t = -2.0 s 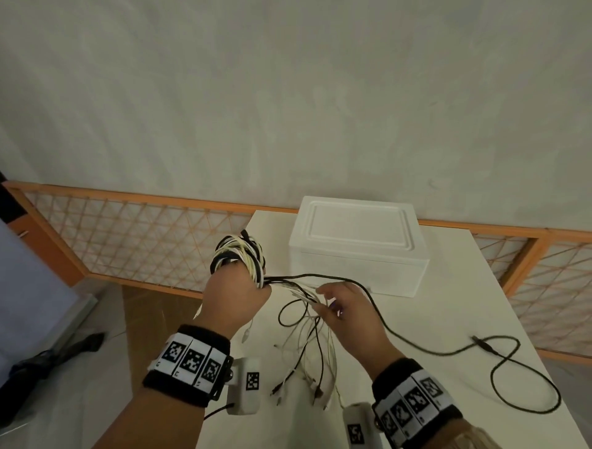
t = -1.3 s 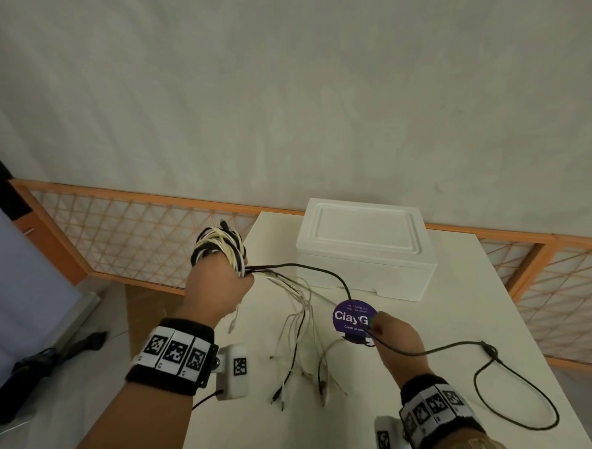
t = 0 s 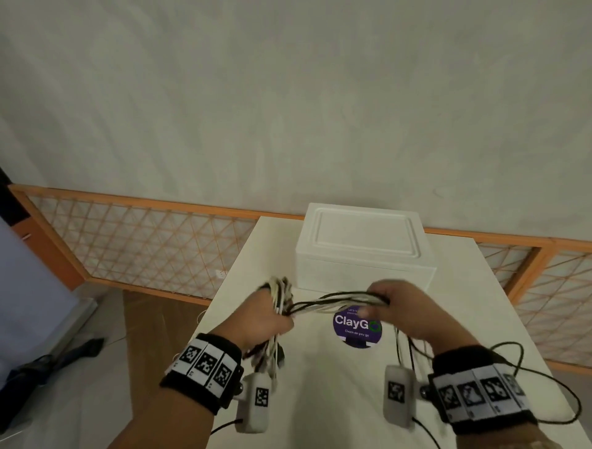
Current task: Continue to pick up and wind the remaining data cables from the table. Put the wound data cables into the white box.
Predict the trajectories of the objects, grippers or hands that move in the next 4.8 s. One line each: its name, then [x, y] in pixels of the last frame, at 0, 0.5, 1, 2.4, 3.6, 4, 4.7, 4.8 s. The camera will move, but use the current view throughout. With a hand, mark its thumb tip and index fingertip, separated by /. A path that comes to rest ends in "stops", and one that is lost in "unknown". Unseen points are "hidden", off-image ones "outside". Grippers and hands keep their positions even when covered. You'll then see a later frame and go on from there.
bundle of black and white data cables: [279, 301] [331, 329] [311, 315] [306, 358] [330, 331] [302, 305] [309, 361] [316, 356]
left hand: [289, 320]/[289, 315] [348, 353]/[365, 330] [329, 317]/[325, 279] [332, 335]/[331, 359] [340, 357]/[352, 350] [315, 311]/[324, 285] [328, 348]/[323, 364] [339, 356]/[328, 373]
right hand: [355, 315]/[367, 315] [337, 317]/[335, 307] [320, 342]/[330, 329] [328, 353]/[324, 350] [350, 291]/[329, 300] [331, 343]/[332, 344] [322, 360]/[323, 346] [322, 351]/[315, 330]

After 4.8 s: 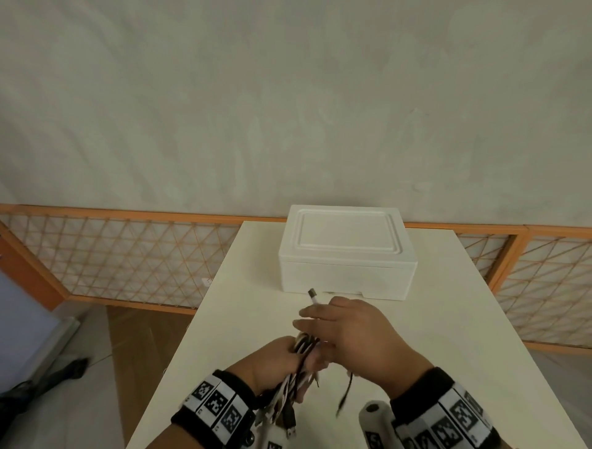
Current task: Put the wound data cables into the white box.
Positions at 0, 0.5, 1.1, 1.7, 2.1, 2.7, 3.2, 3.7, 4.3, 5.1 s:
bundle of black and white data cables: [300, 363] [308, 368] [307, 356] [314, 348] [310, 334] [282, 303] [291, 306] [285, 309] [311, 300] [320, 332]
left hand: [323, 360]/[313, 379] [321, 387]/[327, 383] [313, 369]/[310, 369] [321, 348]/[334, 344] [311, 334]/[313, 317] [274, 300]/[274, 296] [279, 309]/[279, 300] [278, 301]/[266, 306] [310, 323]/[304, 301] [313, 357]/[323, 341]
right hand: [304, 357]/[297, 336] [307, 350]/[319, 344] [303, 351]/[293, 320] [307, 307]/[306, 311] [306, 292]/[306, 295] [326, 326]/[313, 323] [338, 308]/[323, 275] [320, 328]/[312, 307] [349, 269]/[298, 287] [316, 325]/[309, 326]

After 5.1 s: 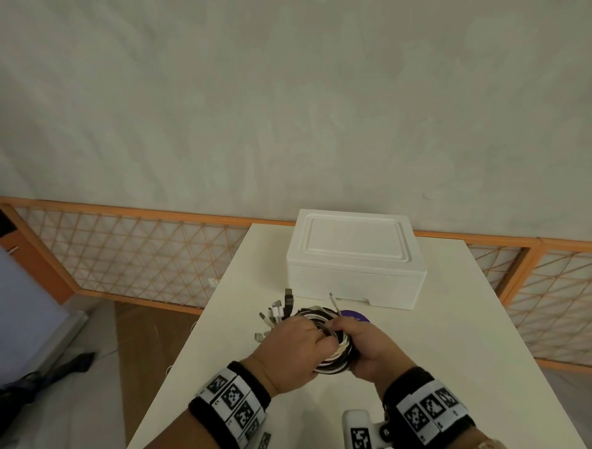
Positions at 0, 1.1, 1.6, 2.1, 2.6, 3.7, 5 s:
bundle of black and white data cables: [326, 338] [315, 328] [321, 343] [315, 332] [308, 326] [339, 331] [434, 317]
white box drawer: [355, 286] [355, 286] [355, 286] [355, 286] [355, 286] [355, 286] [346, 256]
left hand: [318, 363]/[329, 347] [313, 331]/[318, 326] [322, 344]/[328, 337] [308, 337]/[310, 332] [307, 336]/[313, 325] [339, 330]/[337, 329] [336, 304]/[330, 305]
right hand: [323, 331]/[315, 332] [316, 334]/[316, 320] [321, 341]/[317, 329] [340, 306]/[344, 301] [326, 306]/[307, 315] [340, 338]/[343, 322] [438, 318]/[436, 309]

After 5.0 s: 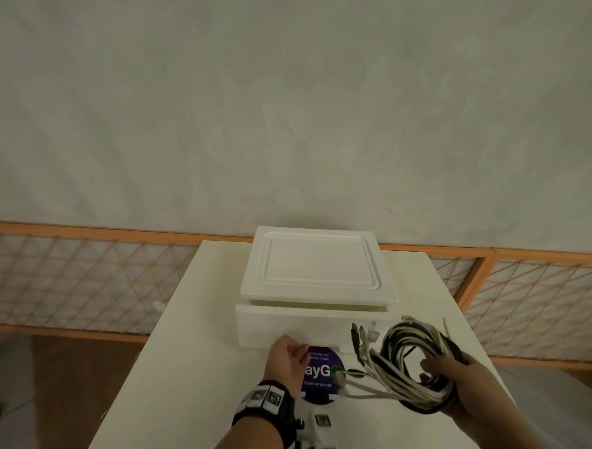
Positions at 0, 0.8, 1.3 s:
bundle of black and white data cables: [413, 365] [291, 281] [296, 360]
white box drawer: [314, 329] [314, 398] [295, 398]
left hand: [301, 346]/[293, 349] [295, 421]/[302, 411] [293, 419]/[297, 404]
right hand: [418, 367]/[416, 354] [300, 278]/[298, 265] [307, 359]/[293, 348]

